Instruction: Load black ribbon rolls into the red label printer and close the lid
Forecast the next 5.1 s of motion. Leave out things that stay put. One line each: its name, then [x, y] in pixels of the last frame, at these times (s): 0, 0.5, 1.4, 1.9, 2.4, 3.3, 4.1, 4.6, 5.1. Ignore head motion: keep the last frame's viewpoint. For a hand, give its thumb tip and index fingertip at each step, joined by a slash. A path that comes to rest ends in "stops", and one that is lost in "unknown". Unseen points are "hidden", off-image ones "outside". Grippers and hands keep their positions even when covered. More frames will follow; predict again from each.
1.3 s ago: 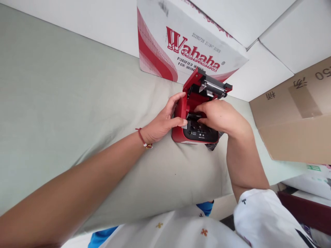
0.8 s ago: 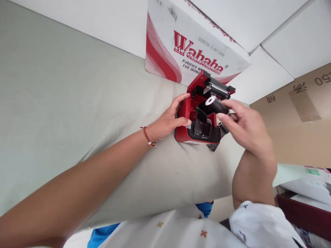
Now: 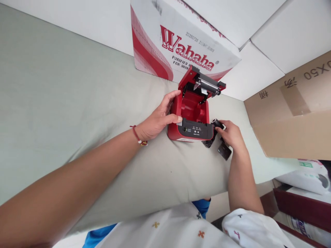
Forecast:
black ribbon roll with white core: [218, 125] [236, 115] [191, 111] [190, 112] [190, 112] [190, 112] [190, 112] [193, 110] [221, 116]
left hand: [183, 121]/[184, 92] [183, 120]/[184, 93] [194, 139]/[207, 138] [197, 142]/[207, 145] [197, 140]/[204, 144] [180, 121]/[178, 85] [185, 121]/[181, 90] stops
right hand: [218, 127]/[217, 123] [230, 123]/[227, 114] [189, 107]/[185, 105] [212, 80]/[202, 84] [204, 120]/[195, 114] [205, 142]/[195, 133] [204, 112]/[197, 112] [196, 114]/[194, 111] [222, 115]/[224, 115]

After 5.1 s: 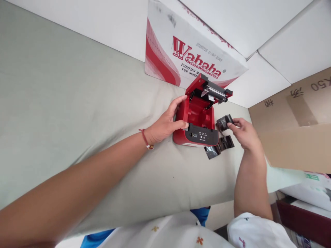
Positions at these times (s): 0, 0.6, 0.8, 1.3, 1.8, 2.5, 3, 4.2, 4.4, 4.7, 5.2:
black ribbon roll with white core: [227, 143] [227, 145] [244, 149] [201, 112] [197, 116] [197, 116] [197, 116] [197, 116] [197, 115] [198, 114] [244, 135]
left hand: [189, 126]/[189, 97] [189, 125]/[189, 97] [189, 126]/[189, 97] [189, 125]/[189, 98] [195, 145]/[205, 142] [194, 145]/[202, 147] [185, 124]/[195, 113] [189, 127]/[188, 94] [188, 126]/[187, 94] [186, 125]/[187, 97] [187, 125]/[188, 98]
right hand: [227, 122]/[229, 122] [226, 145]/[227, 143] [242, 153]/[238, 144] [205, 116]/[199, 113] [198, 111]/[195, 109] [212, 124]/[202, 118] [211, 127]/[200, 120] [216, 122]/[208, 127] [204, 116]/[197, 114] [197, 117]/[195, 114] [238, 138]/[240, 132]

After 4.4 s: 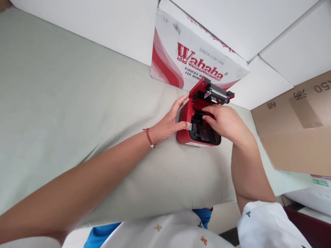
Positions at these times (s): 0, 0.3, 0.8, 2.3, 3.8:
black ribbon roll with white core: [199, 116] [200, 115] [246, 135] [225, 148] [225, 148]
black ribbon roll with white core: [223, 126] [223, 126] [223, 126] [210, 116] hidden
left hand: [191, 126]/[190, 96] [189, 125]/[190, 98] [189, 125]/[191, 99] [190, 124]/[191, 99] [202, 148]/[216, 147]
right hand: [206, 117]/[199, 115] [200, 118]/[197, 115] [240, 138]/[242, 133] [206, 120]/[205, 111] [217, 120]/[205, 119]

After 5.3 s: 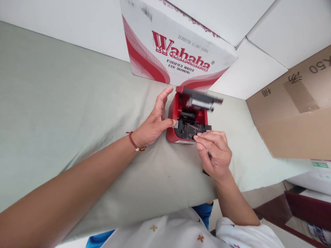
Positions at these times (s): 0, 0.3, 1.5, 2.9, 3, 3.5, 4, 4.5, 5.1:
black ribbon roll with white core: [219, 143] [219, 143] [219, 143] [190, 107] [189, 108] [188, 112] stops
left hand: [179, 122]/[174, 88] [180, 122]/[176, 93] [177, 122]/[178, 96] [177, 121]/[178, 96] [177, 122]/[176, 99] [185, 139]/[194, 138] [183, 139]/[193, 140] [175, 127]/[186, 109] [179, 118]/[174, 90]
right hand: [199, 145]/[191, 141] [201, 111]/[194, 113] [224, 123]/[224, 122] [195, 110]/[188, 103] [193, 110]/[188, 103] [212, 80]/[205, 89] [205, 110]/[194, 107] [202, 123]/[191, 116] [198, 145]/[187, 136]

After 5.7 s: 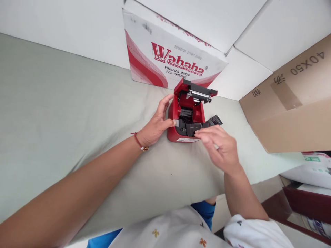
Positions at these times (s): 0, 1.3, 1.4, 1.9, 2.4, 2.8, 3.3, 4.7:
black ribbon roll with white core: [186, 114] [220, 143] [216, 143] stops
black ribbon roll with white core: [215, 122] [215, 122] [215, 122] [218, 127] [200, 116] [187, 110] [186, 113] [186, 113]
left hand: [178, 122]/[175, 95] [176, 123]/[176, 98] [175, 123]/[176, 98] [177, 123]/[176, 99] [177, 122]/[176, 98] [178, 123]/[176, 99] [177, 123]/[176, 99] [190, 141]/[205, 137]
right hand: [201, 136]/[193, 137] [219, 144]/[219, 143] [220, 134]/[220, 134] [216, 129]/[216, 126] [205, 123]/[198, 116] [191, 111]/[185, 106] [191, 141]/[183, 127] [206, 112]/[194, 110]

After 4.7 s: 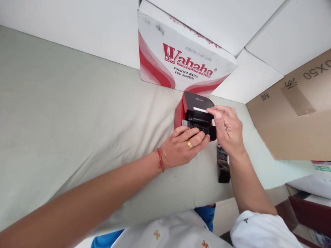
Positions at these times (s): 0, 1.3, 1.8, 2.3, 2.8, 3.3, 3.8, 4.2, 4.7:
black ribbon roll with white core: [222, 151] [222, 151] [222, 151] [222, 151] [222, 151] [224, 146] [224, 144] [226, 133] [195, 110]
black ribbon roll with white core: [194, 115] [194, 115] [194, 115] [195, 116] [229, 120] [219, 124] [219, 124] [219, 124] hidden
left hand: [196, 143]/[213, 140] [186, 124]/[178, 89] [186, 125]/[183, 96] [185, 125]/[184, 99] [186, 125]/[185, 98] [185, 125]/[184, 99] stops
right hand: [216, 115]/[203, 112] [205, 143]/[198, 137] [212, 125]/[204, 126] [195, 117]/[193, 115] [227, 122]/[229, 119] [226, 143]/[225, 141] [223, 146]/[221, 141] [228, 138]/[225, 131] [200, 114]/[193, 108]

